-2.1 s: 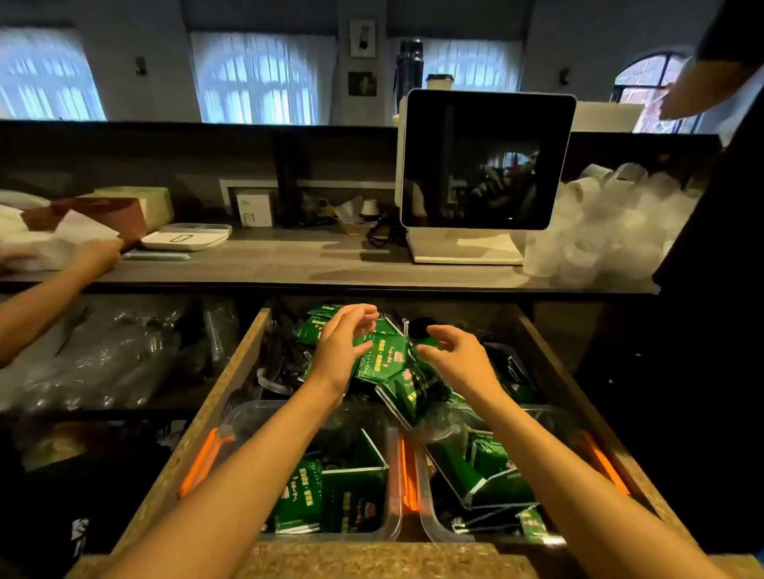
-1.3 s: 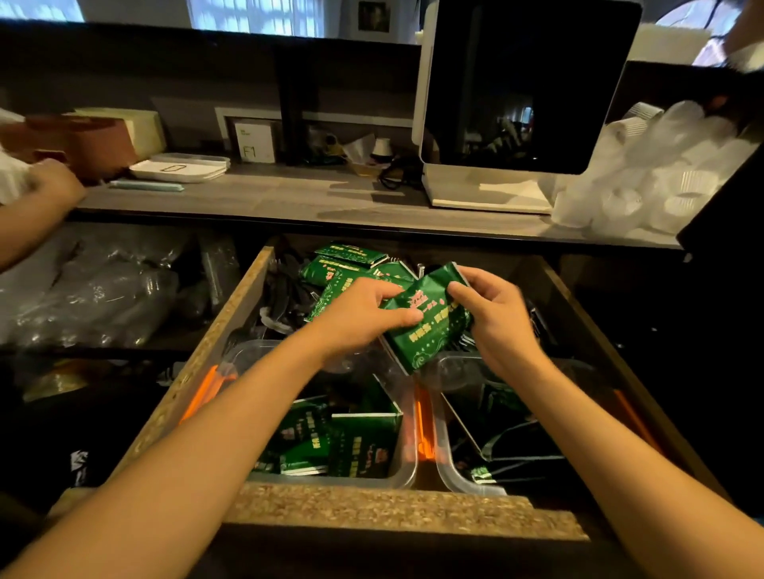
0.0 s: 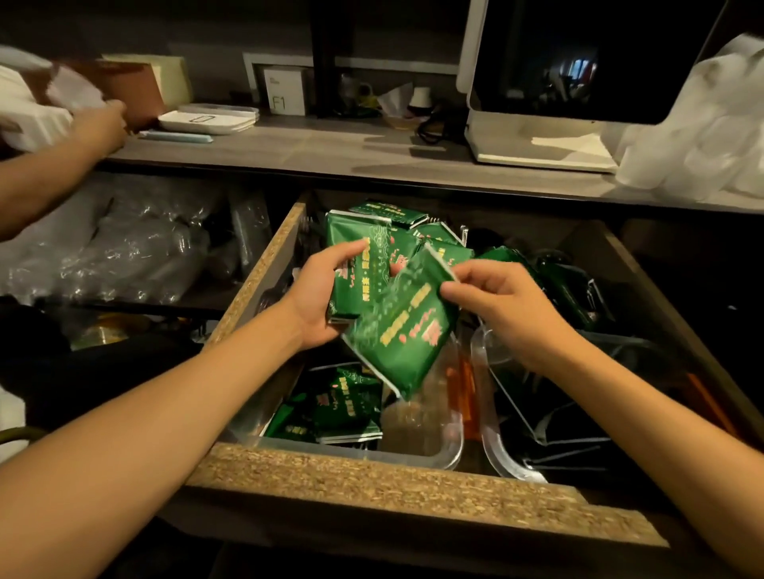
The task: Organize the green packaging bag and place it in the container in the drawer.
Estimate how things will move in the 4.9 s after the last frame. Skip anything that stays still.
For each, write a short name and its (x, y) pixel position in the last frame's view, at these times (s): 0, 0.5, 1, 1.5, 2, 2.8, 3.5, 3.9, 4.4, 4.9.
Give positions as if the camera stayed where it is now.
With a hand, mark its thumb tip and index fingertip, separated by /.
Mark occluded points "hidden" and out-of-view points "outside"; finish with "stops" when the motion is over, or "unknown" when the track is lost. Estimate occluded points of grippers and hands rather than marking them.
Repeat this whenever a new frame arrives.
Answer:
stack of green packets: (358, 265) (388, 281) (398, 294) (404, 308) (298, 237) (314, 245) (371, 310) (381, 273) (416, 289) (422, 253)
green packet: (403, 322) (437, 287) (467, 261) (427, 297) hidden hidden hidden hidden hidden hidden
bunch of green packets: (346, 404) (346, 404) (346, 404) (346, 404) (346, 404) (334, 387) (429, 286) (452, 265) hidden hidden
left hand: (368, 243)/(398, 253) (423, 299)/(436, 287) (421, 258)/(423, 274) (445, 289)/(439, 303) (302, 209)/(337, 215) (323, 213)/(355, 226) (411, 294)/(423, 297) (412, 289)/(411, 287) (449, 302)/(441, 313) (412, 260)/(417, 253)
right hand: (439, 287)/(434, 296) (461, 261)/(473, 244) (489, 247)/(481, 273) (437, 282)/(442, 294) (372, 328)/(379, 344) (327, 401)/(341, 383) (424, 285)/(423, 272) (450, 256)/(437, 260) (434, 258)/(437, 253) (429, 256)/(425, 235)

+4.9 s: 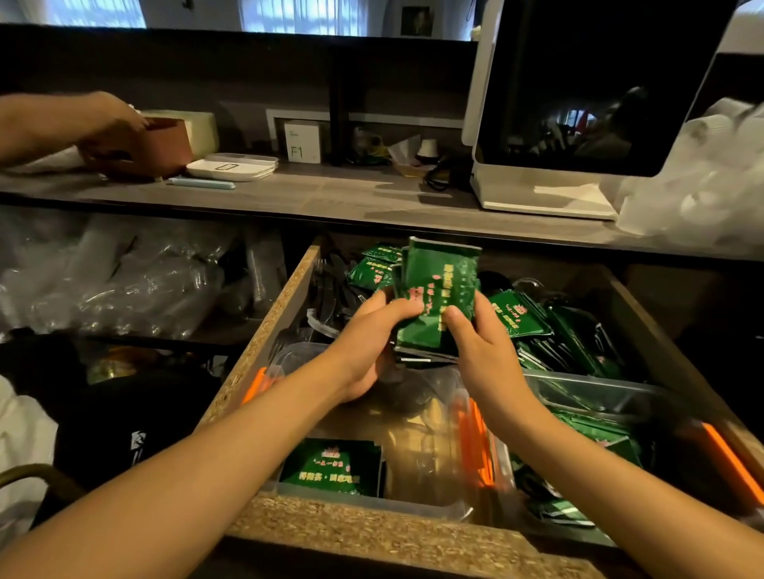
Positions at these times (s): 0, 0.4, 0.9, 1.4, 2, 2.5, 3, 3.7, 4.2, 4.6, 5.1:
stack of green packets: (434, 298) (385, 288) (337, 276) (345, 275) (404, 298) (431, 300) (416, 310) (438, 312) (423, 299) (438, 328) (430, 335)
bunch of green packets: (333, 467) (333, 467) (323, 462) (333, 429) (445, 293) hidden hidden hidden hidden hidden hidden
left hand: (425, 305)/(429, 297) (394, 274)/(381, 273) (337, 265)/(335, 266) (349, 258)/(341, 264) (373, 268)/(350, 274) (424, 292)/(393, 277) (396, 269)/(396, 276) (418, 322)/(424, 294) (410, 285)/(436, 293) (441, 289)/(429, 303) (451, 303)/(455, 306)
right hand: (441, 302)/(437, 281) (437, 309)/(418, 305) (332, 463)/(341, 442) (351, 442)/(342, 426) (446, 296)/(434, 295) (435, 298)/(430, 289) (422, 323)/(420, 297) (468, 281)/(471, 284) (424, 298)/(457, 260) (453, 253)/(434, 269) (457, 262)/(423, 292)

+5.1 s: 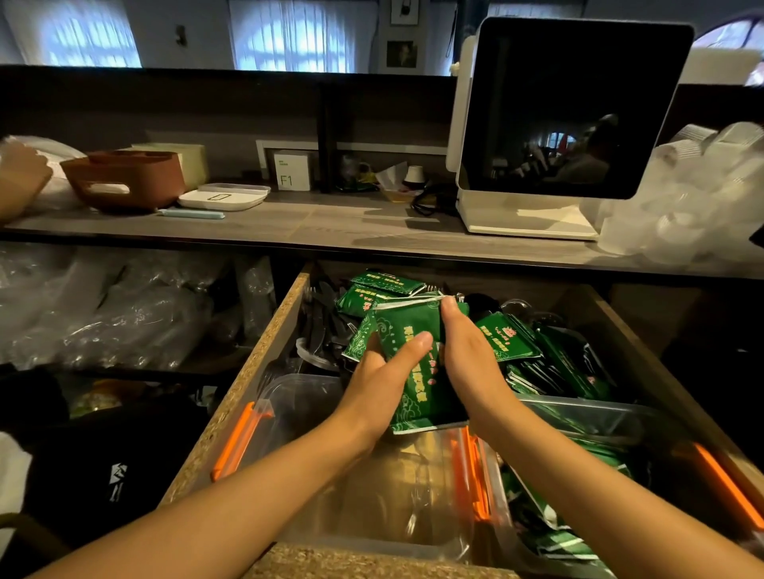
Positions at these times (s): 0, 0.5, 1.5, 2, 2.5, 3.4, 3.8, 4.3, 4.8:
stack of green packets: (418, 364) (400, 336) (379, 354) (368, 370) (361, 446) (410, 467) (407, 477) stops
left hand: (436, 331)/(441, 334) (383, 303)/(375, 301) (347, 307)/(351, 318) (358, 329)/(351, 341) (367, 454)/(364, 454) (431, 479)/(411, 488) (409, 443)/(409, 485) (400, 418)/(414, 479) (374, 268)/(395, 291)
right hand: (441, 290)/(410, 320) (414, 346)/(410, 344) (413, 320)/(401, 328) (396, 332)/(395, 348) (359, 396)/(376, 410) (470, 351)/(456, 380) (465, 350)/(448, 382) (473, 340)/(448, 375) (444, 293)/(433, 310)

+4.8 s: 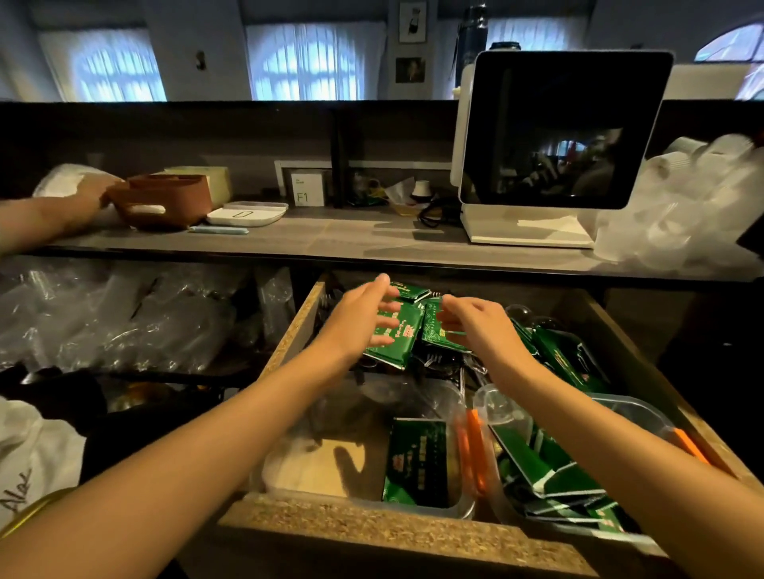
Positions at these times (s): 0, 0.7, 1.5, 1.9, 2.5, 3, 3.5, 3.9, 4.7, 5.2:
stack of green packets: (398, 332) (387, 319) (388, 309) (319, 297) (328, 302) (328, 305) (360, 305) (407, 323) (408, 328) (412, 337)
bunch of green packets: hidden hidden hidden (388, 300) (390, 294) (389, 300) (411, 273) (424, 312) (431, 319) hidden
left hand: (382, 276)/(400, 296) (386, 310)/(372, 317) (400, 302)/(420, 305) (325, 287)/(342, 290) (334, 291)/(351, 294) (331, 292)/(346, 296) (361, 282)/(387, 294) (423, 315)/(399, 328) (396, 301)/(420, 321) (426, 312)/(416, 333)
right hand: (442, 297)/(434, 312) (459, 308)/(461, 310) (397, 312)/(396, 292) (393, 299)/(407, 274) (389, 301)/(396, 295) (386, 313)/(394, 307) (416, 264)/(414, 254) (428, 309)/(421, 316) (447, 306)/(434, 320) (425, 318)/(425, 344)

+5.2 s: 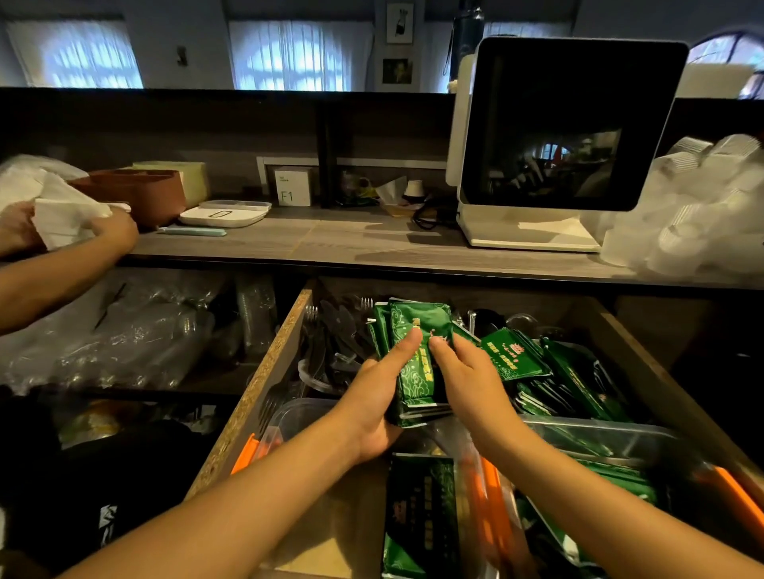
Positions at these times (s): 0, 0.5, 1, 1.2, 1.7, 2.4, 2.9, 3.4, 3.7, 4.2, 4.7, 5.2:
stack of green packets: (415, 358) (420, 362) (420, 351) (369, 326) (372, 336) (405, 366) (432, 376) (436, 380) (438, 363) (436, 366) (434, 368) (428, 362)
green packet: hidden hidden hidden (440, 337) (429, 337) (430, 342) (455, 348) hidden hidden hidden hidden hidden
bunch of green packets: (513, 355) (513, 355) (513, 355) (513, 355) (513, 355) (513, 355) (513, 355) (513, 355) (512, 354) (511, 353) (517, 346) (539, 315)
left hand: (433, 330)/(417, 350) (442, 338)/(413, 351) (419, 322)/(398, 331) (365, 288)/(369, 312) (364, 319)/(381, 327) (379, 311)/(426, 345) (456, 361)/(436, 356) (447, 343)/(439, 363) (457, 358)/(434, 359) (448, 366)/(432, 363) (451, 368)/(432, 365) (441, 359)/(428, 358)
right hand: (429, 336)/(430, 366) (441, 332)/(434, 323) (438, 332)/(416, 337) (450, 308)/(441, 301) (417, 352)/(419, 351) (446, 349)/(431, 321) (472, 328)/(458, 324) (445, 344)/(459, 320) (485, 313)/(467, 322) (509, 364)/(543, 373) (531, 360)/(539, 358) (552, 308)/(549, 322)

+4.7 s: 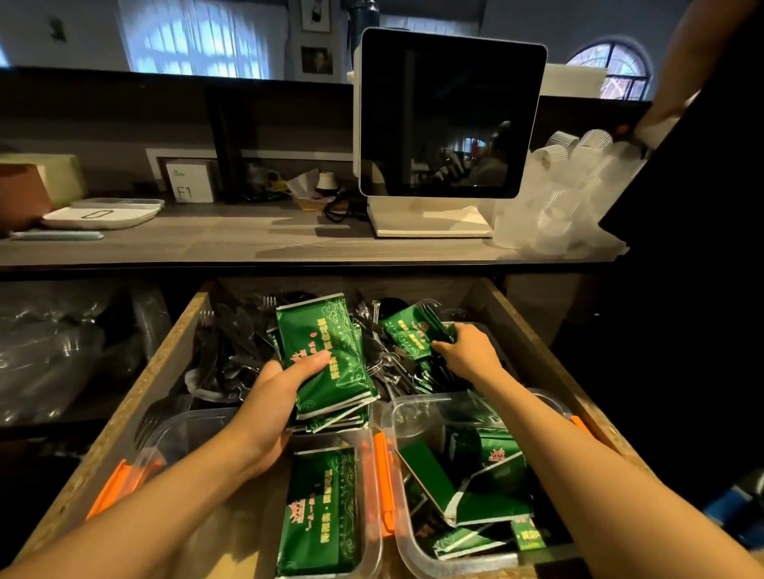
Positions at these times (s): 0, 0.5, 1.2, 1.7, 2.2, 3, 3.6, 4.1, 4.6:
stack of green packets: (325, 361) (317, 355) (307, 356) (311, 353) (323, 353) (308, 351) (307, 347) (368, 392) (319, 350)
bunch of green packets: (417, 330) (424, 298) (356, 352) (395, 370) (390, 406) (389, 411) (430, 338) (383, 387) hidden
left hand: (335, 359)/(327, 357) (324, 351)/(323, 352) (328, 337)/(314, 346) (312, 333)/(300, 342) (328, 339)/(314, 342) (293, 311)/(298, 332) (300, 328)/(293, 326) (362, 373)/(367, 375) (328, 337)/(315, 332)
right hand: (430, 342)/(438, 339) (437, 291)/(436, 305) (354, 340)/(345, 348) (392, 284)/(368, 311) (357, 327)/(357, 332) (357, 326)/(349, 335) (436, 251)/(422, 279) (356, 312)/(368, 320) (332, 321)/(326, 327)

